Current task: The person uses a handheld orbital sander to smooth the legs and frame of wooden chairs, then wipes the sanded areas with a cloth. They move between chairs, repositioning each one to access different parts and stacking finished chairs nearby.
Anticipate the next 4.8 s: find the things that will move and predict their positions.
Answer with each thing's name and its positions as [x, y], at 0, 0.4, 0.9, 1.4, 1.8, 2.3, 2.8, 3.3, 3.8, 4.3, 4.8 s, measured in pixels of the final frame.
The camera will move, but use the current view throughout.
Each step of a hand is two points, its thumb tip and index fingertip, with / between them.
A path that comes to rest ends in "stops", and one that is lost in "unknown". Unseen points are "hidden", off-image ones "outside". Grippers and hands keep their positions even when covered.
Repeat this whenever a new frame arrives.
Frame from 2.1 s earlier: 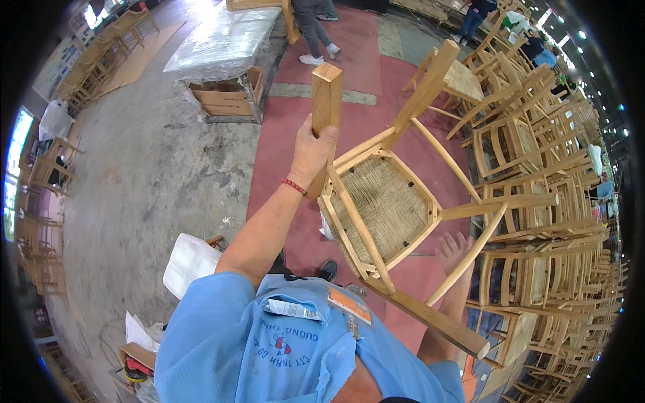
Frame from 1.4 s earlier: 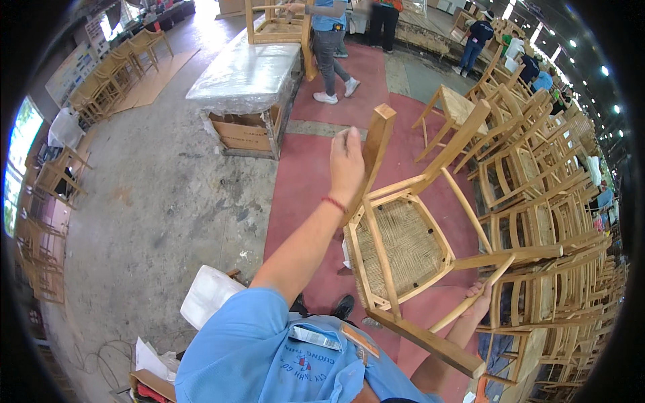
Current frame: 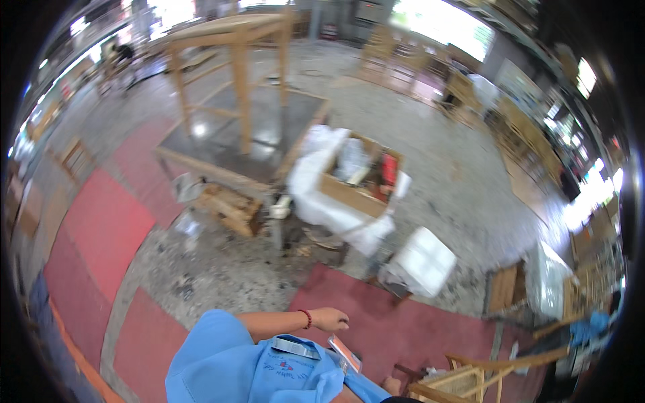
wooden chair with woven seat: [230, 50] [230, 50] [230, 50] [238, 44] [245, 42] [236, 41] [205, 47] [136, 88] [172, 176] [256, 274] [423, 256]
left hand: [347, 328]/[347, 322] [211, 275]/[214, 272] [159, 142]/[160, 142] [175, 39]/[180, 44] [185, 31]/[197, 35] [177, 36]/[185, 38] [132, 74]/[146, 69] [119, 152]/[130, 126] [171, 64]/[188, 62] outside unknown
right hand: [380, 374]/[379, 377] [285, 250]/[287, 256] [273, 44]/[278, 50] [283, 24]/[292, 27] [283, 24]/[289, 28] [269, 28]/[274, 31] [195, 60]/[223, 51] unknown

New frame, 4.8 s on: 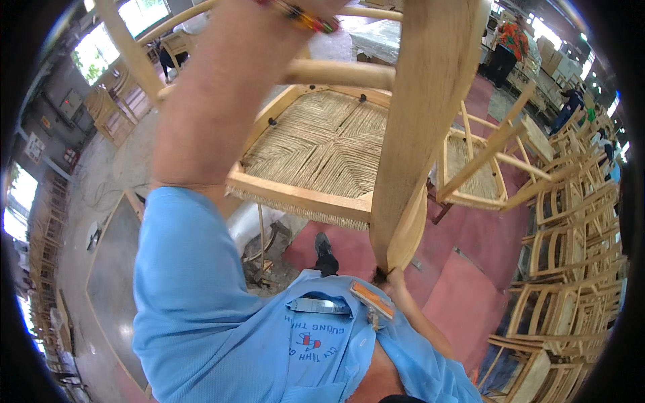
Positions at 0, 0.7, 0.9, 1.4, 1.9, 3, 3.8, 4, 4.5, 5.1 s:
wooden chair with woven seat: [317, 151] [314, 106] [319, 110] [312, 124] [308, 131] [308, 131] [303, 133] [307, 131] [306, 128] [310, 127]
red orbital sander with yellow pad: [213, 155] [213, 155] [213, 155] [213, 155] [213, 155] [373, 110] [340, 84] [344, 56] [367, 86] [390, 158]
right hand: [388, 261]/[378, 260] [396, 152]/[404, 150] [378, 113]/[387, 102] [376, 103]/[375, 98] [374, 193]/[377, 195] [366, 72]/[360, 63] [315, 56]/[306, 47] [313, 43]/[311, 35] [347, 56]/[345, 41] [374, 119]/[376, 116]

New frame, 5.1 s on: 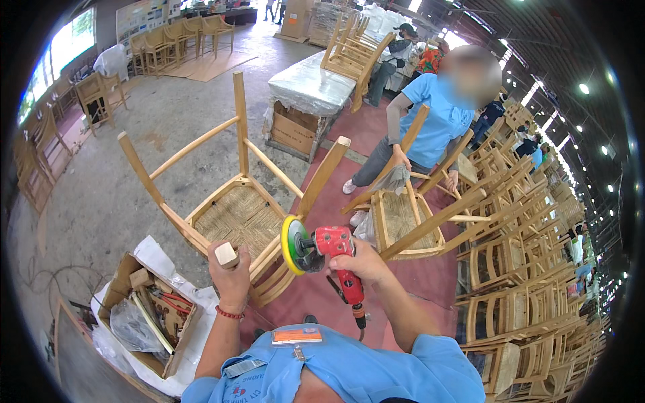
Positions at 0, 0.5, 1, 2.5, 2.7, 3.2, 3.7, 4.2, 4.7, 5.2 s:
wooden chair with woven seat: [237, 222] [239, 222] [238, 222] [253, 222] [252, 220] [253, 219] [249, 215] [240, 204] [242, 196] [234, 203]
red orbital sander with yellow pad: [331, 252] [317, 283] [318, 289] [340, 135] [329, 101] [329, 104] [324, 87] [259, 67] [251, 61] [175, 80]
left hand: [244, 248]/[228, 243] [242, 249]/[228, 245] [241, 249]/[228, 246] [205, 256]/[202, 260] [200, 255]/[199, 260] [200, 258]/[197, 261] [217, 260]/[209, 265] [236, 257]/[220, 271] [233, 260]/[219, 275] [240, 256]/[224, 268]
right hand: [332, 263]/[329, 248] [318, 294]/[311, 279] [320, 301]/[315, 288] [387, 130]/[360, 117] [372, 107]/[353, 90] [373, 109]/[352, 92] [342, 86]/[327, 73] [264, 59]/[259, 55] [258, 55]/[255, 51] [183, 70]/[178, 68]

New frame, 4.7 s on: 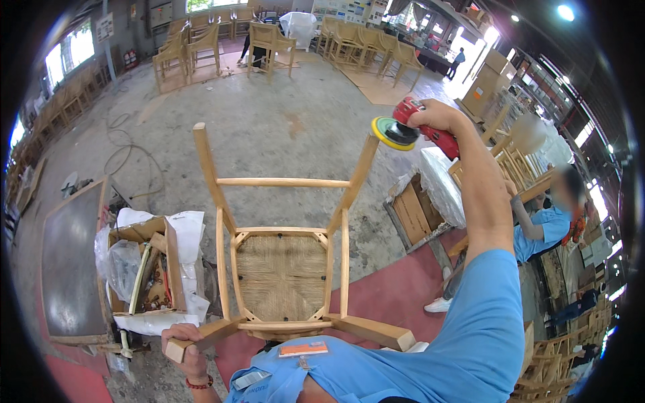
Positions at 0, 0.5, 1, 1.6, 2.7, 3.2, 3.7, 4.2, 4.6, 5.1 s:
wooden chair with woven seat: [281, 277] [268, 278] [256, 280] [261, 282] [280, 274] stops
red orbital sander with yellow pad: [411, 121] [305, 90] [247, 90] [310, 88] [373, 365] [297, 393] [144, 381] [131, 235] [154, 240] [154, 246]
left hand: [193, 347]/[184, 335] [205, 347]/[192, 336] [218, 348]/[205, 338] [217, 344]/[202, 333] [357, 385]/[353, 363] [296, 402]/[285, 392] [153, 401]/[163, 385] [150, 257]/[140, 242] [161, 262]/[155, 245] [172, 349]/[157, 339]
right hand: [412, 126]/[414, 117] [303, 93]/[307, 84] [238, 94]/[249, 80] [304, 95]/[308, 81] [369, 349]/[365, 347] [340, 365]/[338, 365] [354, 364]/[352, 364] [335, 393]/[333, 391] [331, 401]/[327, 402] [332, 373]/[331, 371]

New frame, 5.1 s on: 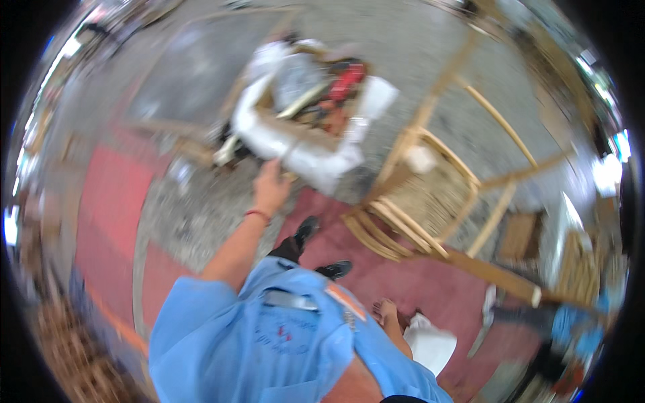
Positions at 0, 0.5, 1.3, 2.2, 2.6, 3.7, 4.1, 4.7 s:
white rolled cloth applicator: [227, 151] [227, 151] [219, 146] [229, 139] [232, 140] [228, 154] [237, 161] [465, 297]
left hand: [287, 177]/[277, 160] [245, 167]/[238, 172] [219, 153]/[213, 145] [232, 145]/[234, 134] [233, 146]/[235, 134] [229, 161]/[230, 162] [236, 170]/[248, 161] [445, 305]/[461, 281]
right hand: [378, 301]/[378, 298] [394, 288]/[391, 285] [370, 304]/[367, 302] [362, 313]/[360, 312] [360, 312]/[359, 313] [365, 309]/[365, 307] [349, 243]/[348, 235] [452, 319]/[459, 304]

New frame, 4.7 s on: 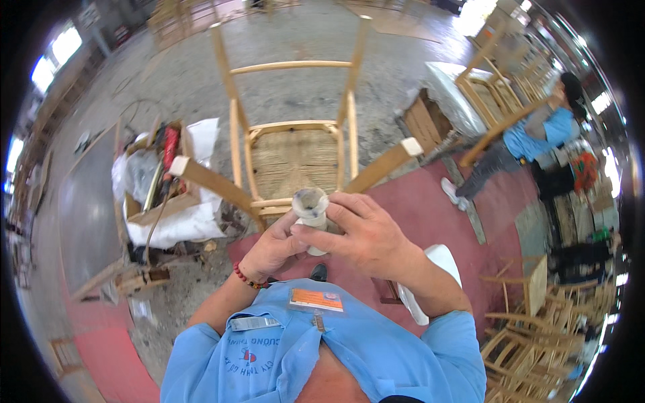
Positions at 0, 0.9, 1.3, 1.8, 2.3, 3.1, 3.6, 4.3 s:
white rolled cloth applicator: [311, 217] [447, 129] [442, 123] [447, 128] [456, 131] [472, 160] [466, 130] [204, 152]
left hand: [307, 239]/[323, 207] [189, 160]/[181, 148] [190, 160]/[192, 158] [191, 160]/[192, 158] [192, 162]/[193, 159] [198, 181]/[191, 172] [214, 192]/[199, 169] [243, 187]/[228, 164]
right hand: [331, 243]/[301, 228] [426, 140]/[435, 129] [425, 134]/[435, 122] [425, 139]/[435, 127] [436, 142]/[447, 133] [448, 161]/[463, 154] [447, 138]/[461, 132] [195, 180]/[198, 146]

